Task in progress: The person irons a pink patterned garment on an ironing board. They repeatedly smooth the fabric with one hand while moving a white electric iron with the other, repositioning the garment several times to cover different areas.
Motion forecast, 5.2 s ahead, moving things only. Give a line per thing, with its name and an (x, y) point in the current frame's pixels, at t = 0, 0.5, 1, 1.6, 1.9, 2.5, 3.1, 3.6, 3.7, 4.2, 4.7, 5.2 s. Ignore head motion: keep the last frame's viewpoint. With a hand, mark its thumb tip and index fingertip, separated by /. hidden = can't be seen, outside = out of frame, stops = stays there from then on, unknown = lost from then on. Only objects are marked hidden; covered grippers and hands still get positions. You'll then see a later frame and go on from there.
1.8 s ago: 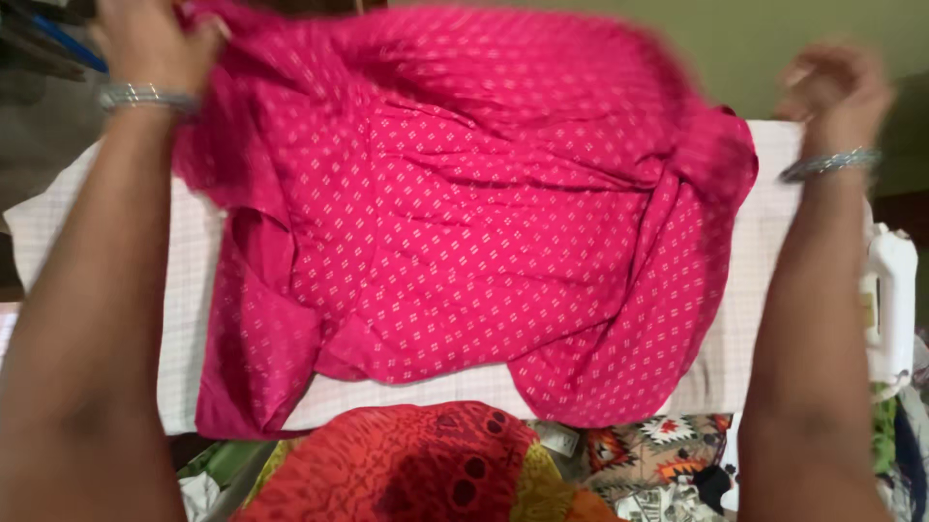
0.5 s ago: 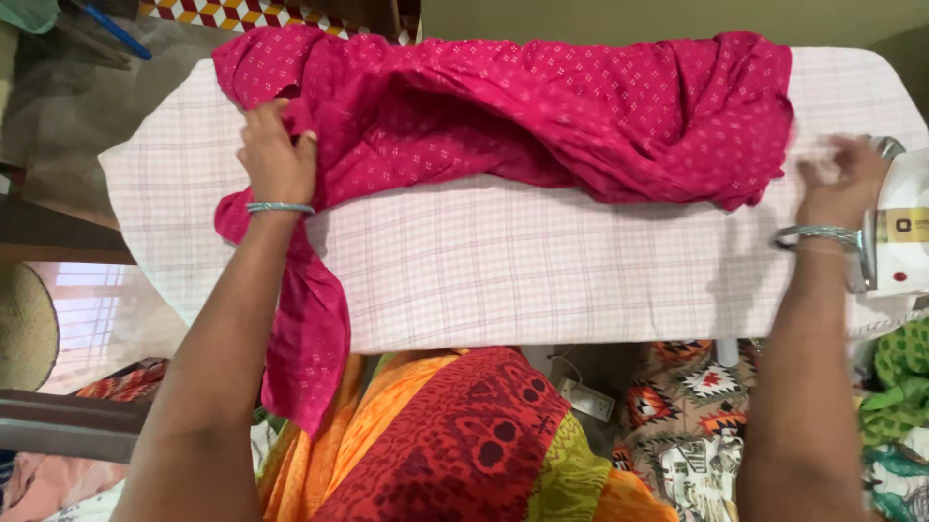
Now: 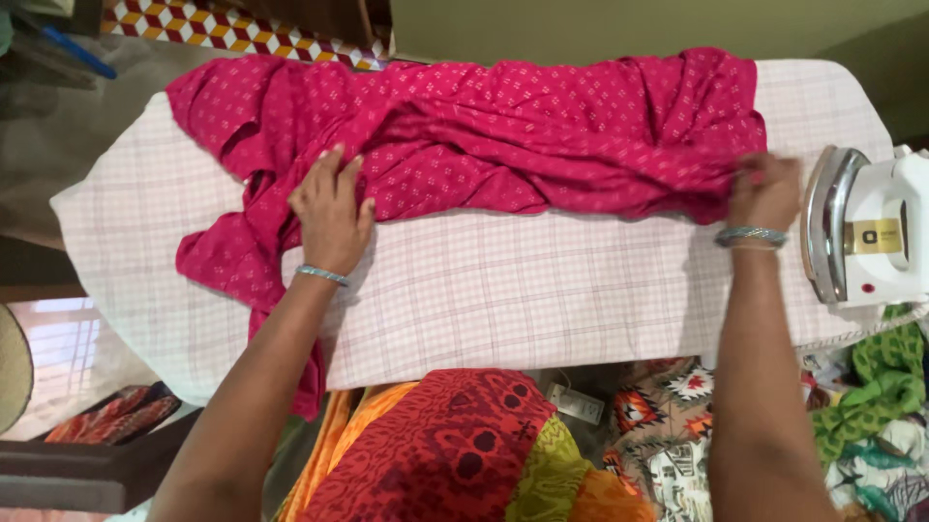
pink patterned dress: (464, 145) (515, 142) (518, 92) (491, 193) (483, 220) (490, 242) (464, 259) (432, 248) (428, 248) (425, 219) (440, 214) (460, 222)
white electric iron: (871, 232) (871, 232) (871, 232) (871, 232) (871, 232) outside outside (594, 400) (567, 370) (811, 166) (824, 265) (581, 402)
left hand: (370, 204)/(354, 157) (270, 165)/(274, 146) (115, 184)/(110, 150) (197, 341)/(202, 296) (381, 345)/(388, 334) (477, 376)/(479, 359) (464, 415)/(460, 403) (468, 397)/(480, 382) (468, 392)/(480, 377) (471, 376)/(479, 351) (486, 359)/(492, 329) (437, 359)/(444, 337)
right hand: (744, 179)/(744, 169) outside outside (810, 294)/(833, 291) (821, 312)/(837, 320) (907, 250)/(926, 253) outside (577, 351)/(606, 316) (559, 330)/(590, 301) (805, 106)/(851, 104) (803, 211)/(824, 212) (629, 296)/(655, 289)

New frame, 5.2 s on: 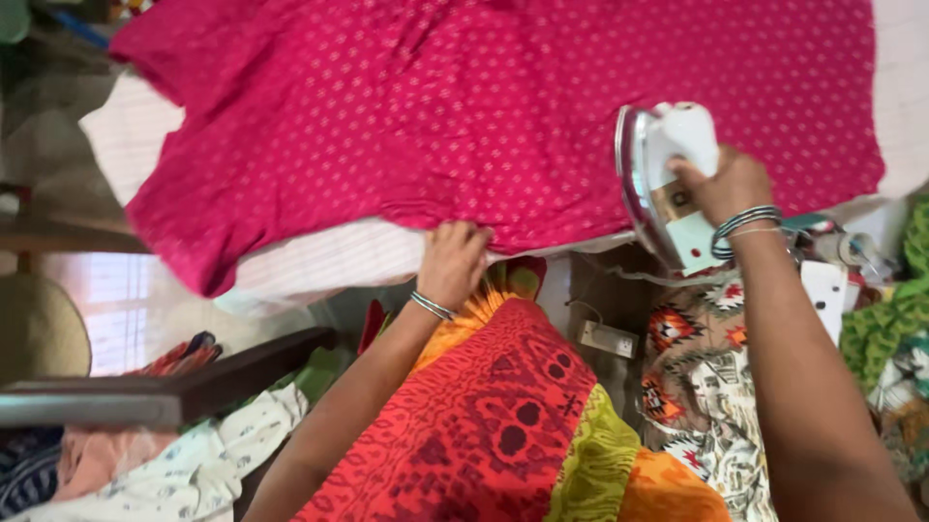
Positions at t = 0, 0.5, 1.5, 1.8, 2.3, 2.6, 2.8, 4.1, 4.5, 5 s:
pink patterned dress: (493, 109) (489, 127) (463, 127) (464, 116) (439, 107) (448, 127) (424, 118) (476, 88) (480, 67) (430, 84)
white electric iron: (671, 191) (441, 255) (558, 5) (389, 118) (317, 225) (345, 69) (314, 35) (597, 103) (826, 43) outside
left hand: (482, 257)/(487, 232) (336, 243)/(347, 241) (355, 207)/(347, 205) (293, 220)/(292, 222) (189, 244)/(198, 246) (201, 257)/(154, 298) (190, 283)/(112, 322) (413, 167)/(407, 174) (347, 132)/(349, 133) (233, 176)/(245, 164)
right hand: (673, 167)/(698, 160) (442, 246)/(463, 216) outside (386, 109)/(414, 107) (356, 218)/(378, 185) (355, 48)/(380, 27) (316, 11)/outside (607, 94)/(637, 90) (823, 40)/(865, 33) outside

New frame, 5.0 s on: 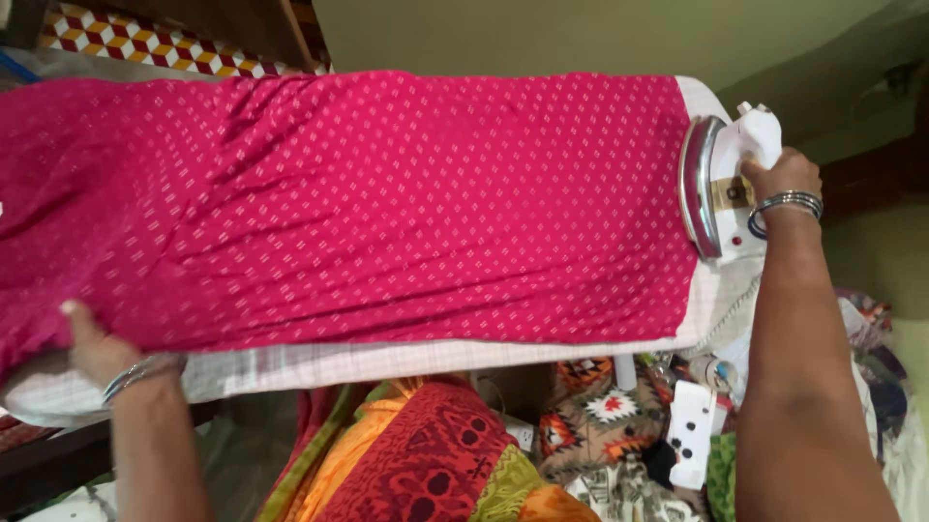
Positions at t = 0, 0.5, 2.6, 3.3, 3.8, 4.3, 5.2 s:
pink patterned dress: (319, 210) (312, 241) outside (368, 206) (363, 212) (363, 212) (394, 210)
left hand: (65, 304)/(95, 280) outside/(2, 396) outside (189, 360)/(190, 349) (303, 260)/(299, 232) (463, 256)/(463, 209) (472, 209)/(469, 195)
right hand: (744, 165)/(773, 164) (734, 186)/(759, 184) unknown

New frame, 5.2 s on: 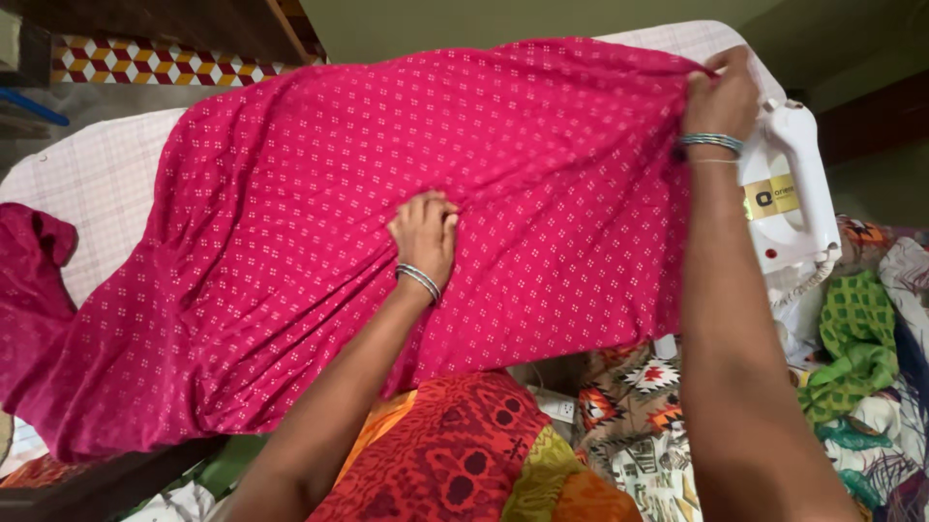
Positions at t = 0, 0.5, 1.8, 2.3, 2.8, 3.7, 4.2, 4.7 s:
pink patterned dress: (370, 239) (336, 239) stops
white electric iron: (777, 193) (750, 173) (534, 56) (437, 296) (372, 230) (335, 331) (453, 223) (351, 158)
left hand: (454, 221)/(448, 207) (477, 255)/(486, 218) (464, 293)/(471, 248) (381, 263)/(364, 226) (307, 298)/(279, 259) (299, 300)/(279, 263) (300, 298)/(279, 264) (294, 300)/(273, 269)
right hand: (696, 82)/(717, 66) (778, 137)/(789, 157) (561, 13)/(596, 4) (480, 258)/(506, 231) (436, 195)/(466, 172) (393, 298)/(412, 265) (517, 176)/(550, 160) (437, 101)/(458, 87)

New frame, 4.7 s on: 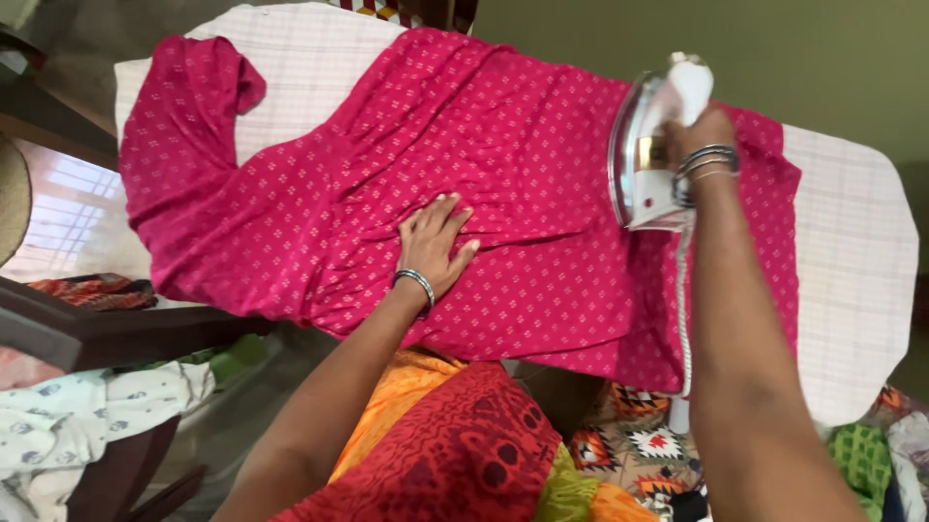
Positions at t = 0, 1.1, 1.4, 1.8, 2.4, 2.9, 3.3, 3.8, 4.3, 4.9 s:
pink patterned dress: (464, 203) (472, 212) (460, 217) (464, 211) (470, 210) (437, 219) (427, 219) stops
white electric iron: (658, 148) (479, 336) (427, 285) (320, 144) (460, 103) (262, 297) (406, 328) (434, 358) (296, 224) (485, 92)
left hand: (468, 241)/(462, 206) (277, 71)/(270, 79) (257, 89)/(262, 95) (205, 161)/(218, 160) (203, 198)/(203, 202) (162, 173)/(158, 168) (232, 251)/(202, 209) (243, 260)/(230, 219) (209, 262)/(206, 229) (271, 238)/(271, 218)
right hand: (665, 124)/(686, 120) (483, 356)/(516, 341) (427, 299)/(460, 281) (322, 139)/(350, 121) (458, 77)/(486, 67) (225, 293)/(282, 262) (401, 313)/(440, 294) (444, 374)/(456, 331) (288, 210)/(313, 184) (486, 55)/(523, 54)

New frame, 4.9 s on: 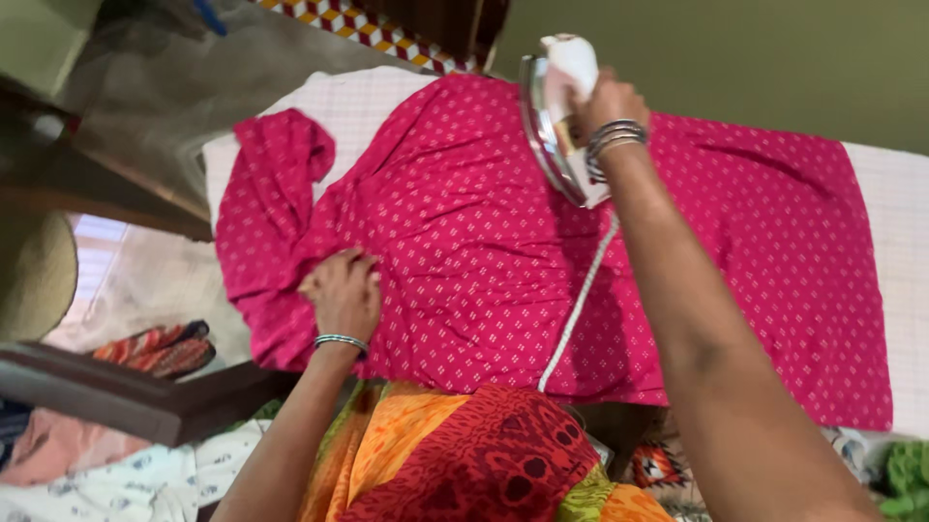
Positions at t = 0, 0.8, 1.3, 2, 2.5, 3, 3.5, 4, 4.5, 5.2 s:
pink patterned dress: (515, 246) (515, 246) (515, 246) (515, 246) (515, 246) (515, 246) (515, 246) (515, 246) (480, 244) (511, 284)
white electric iron: (566, 123) (891, 288) (687, 392) (372, 343) (507, 267) (673, 287) (898, 260) (909, 271) stops
left hand: (377, 280)/(375, 260) (623, 332)/(635, 276) (625, 306)/(631, 260) (209, 413)/(215, 395) (370, 385)/(369, 374) (572, 346)/(563, 306) (627, 307)/(626, 289) (522, 239)/(519, 226) (324, 154)/(288, 146) (329, 285)/(330, 262)
right hand: (569, 89)/(602, 85) (909, 268)/outside (702, 410)/(724, 382) (355, 345)/(365, 312) (500, 265)/(512, 240) (687, 268)/(712, 253) (925, 243)/outside (764, 255)/(796, 225) (557, 229)/(562, 196) (633, 121)/(635, 119)

